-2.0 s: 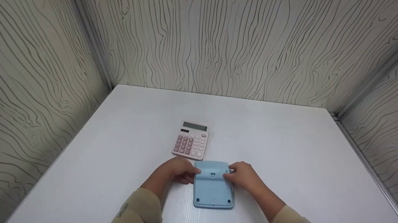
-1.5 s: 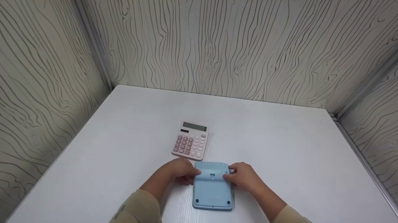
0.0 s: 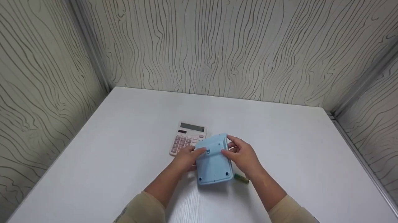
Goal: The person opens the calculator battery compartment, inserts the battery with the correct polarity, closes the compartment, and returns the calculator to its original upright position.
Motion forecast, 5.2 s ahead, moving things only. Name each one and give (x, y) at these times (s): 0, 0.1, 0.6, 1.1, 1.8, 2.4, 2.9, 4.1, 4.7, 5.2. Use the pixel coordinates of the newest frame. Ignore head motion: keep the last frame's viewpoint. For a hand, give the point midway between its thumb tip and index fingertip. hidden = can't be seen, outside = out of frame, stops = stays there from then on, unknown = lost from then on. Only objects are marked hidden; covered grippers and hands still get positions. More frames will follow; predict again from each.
blue calculator: (213, 160) (213, 160) (212, 161) (211, 158) (204, 145) (210, 144) (216, 145) (230, 132) (235, 139) (235, 140)
left hand: (207, 153) (207, 152) (211, 150) (212, 149) (200, 138) (201, 137) (202, 139) (218, 141) (227, 153) (225, 153)
right hand: (229, 148) (227, 148) (215, 149) (221, 149) (220, 159) (228, 154) (237, 154) (252, 140) (256, 147) (256, 150)

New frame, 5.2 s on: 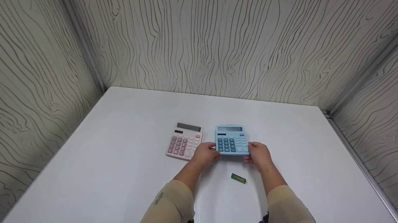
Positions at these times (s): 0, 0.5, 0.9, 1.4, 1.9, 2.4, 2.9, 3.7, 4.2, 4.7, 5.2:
left hand: (222, 153) (221, 151) (222, 150) (224, 148) (219, 144) (195, 134) (181, 135) (178, 139) (178, 143) (178, 148) (180, 145)
right hand: (253, 149) (253, 152) (253, 155) (252, 157) (254, 151) (242, 145) (220, 148) (205, 157) (206, 157) (209, 158) (210, 157)

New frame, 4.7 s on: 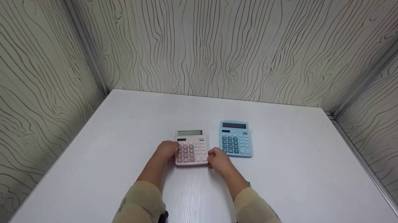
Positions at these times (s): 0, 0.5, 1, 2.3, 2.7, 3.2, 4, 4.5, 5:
pink calculator: (191, 147) (192, 144) (195, 142) (192, 137) (195, 137) (199, 140) (206, 144) (209, 148) (212, 156)
pink battery cover: hidden hidden hidden hidden hidden hidden (212, 133) (213, 136) (214, 142)
left hand: (181, 151) (183, 147) (187, 146) (197, 139) (200, 139) (205, 138) (208, 137) (209, 138) (206, 144)
right hand: (212, 161) (213, 159) (216, 155) (205, 156) (204, 152) (216, 145) (218, 145) (222, 145) (225, 152)

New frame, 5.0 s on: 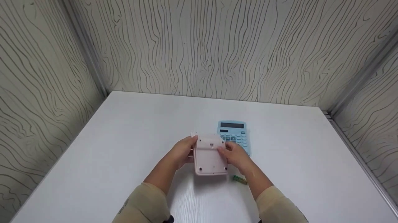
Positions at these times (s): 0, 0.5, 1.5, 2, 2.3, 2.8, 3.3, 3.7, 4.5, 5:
pink calculator: (210, 154) (208, 163) (203, 174) stops
pink battery cover: (212, 142) (208, 150) (202, 161) (202, 164) (202, 164) (202, 164) (199, 164) (198, 164) (198, 160) (198, 159)
left hand: (204, 143) (199, 152) (197, 165) (197, 167) stops
right hand: (223, 151) (222, 159) (218, 171) (218, 172) (218, 173) (217, 165) (207, 168) (206, 170) (208, 170) (208, 166)

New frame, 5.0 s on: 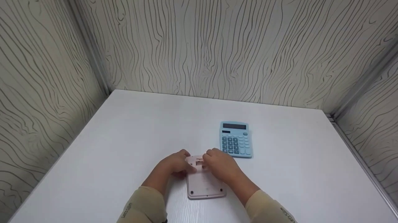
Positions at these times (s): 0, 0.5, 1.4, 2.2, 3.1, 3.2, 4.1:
green battery: hidden hidden (240, 181) (240, 181) (237, 178) (237, 178) (219, 159)
pink battery cover: (200, 159) (213, 157) (227, 165) (228, 167) (231, 168) stops
right hand: (210, 167) (223, 163) (234, 172) (234, 173) (240, 185) (240, 185) (220, 167)

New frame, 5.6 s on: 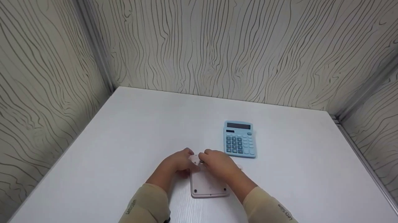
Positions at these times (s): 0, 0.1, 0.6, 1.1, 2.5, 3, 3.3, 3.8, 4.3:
pink battery cover: (240, 167) (240, 167) (240, 167) (240, 167) (240, 167) hidden hidden hidden (232, 165)
right hand: (207, 168) (207, 168) (205, 167) (204, 169) (207, 169) (208, 170) (211, 167) (229, 162) (236, 171)

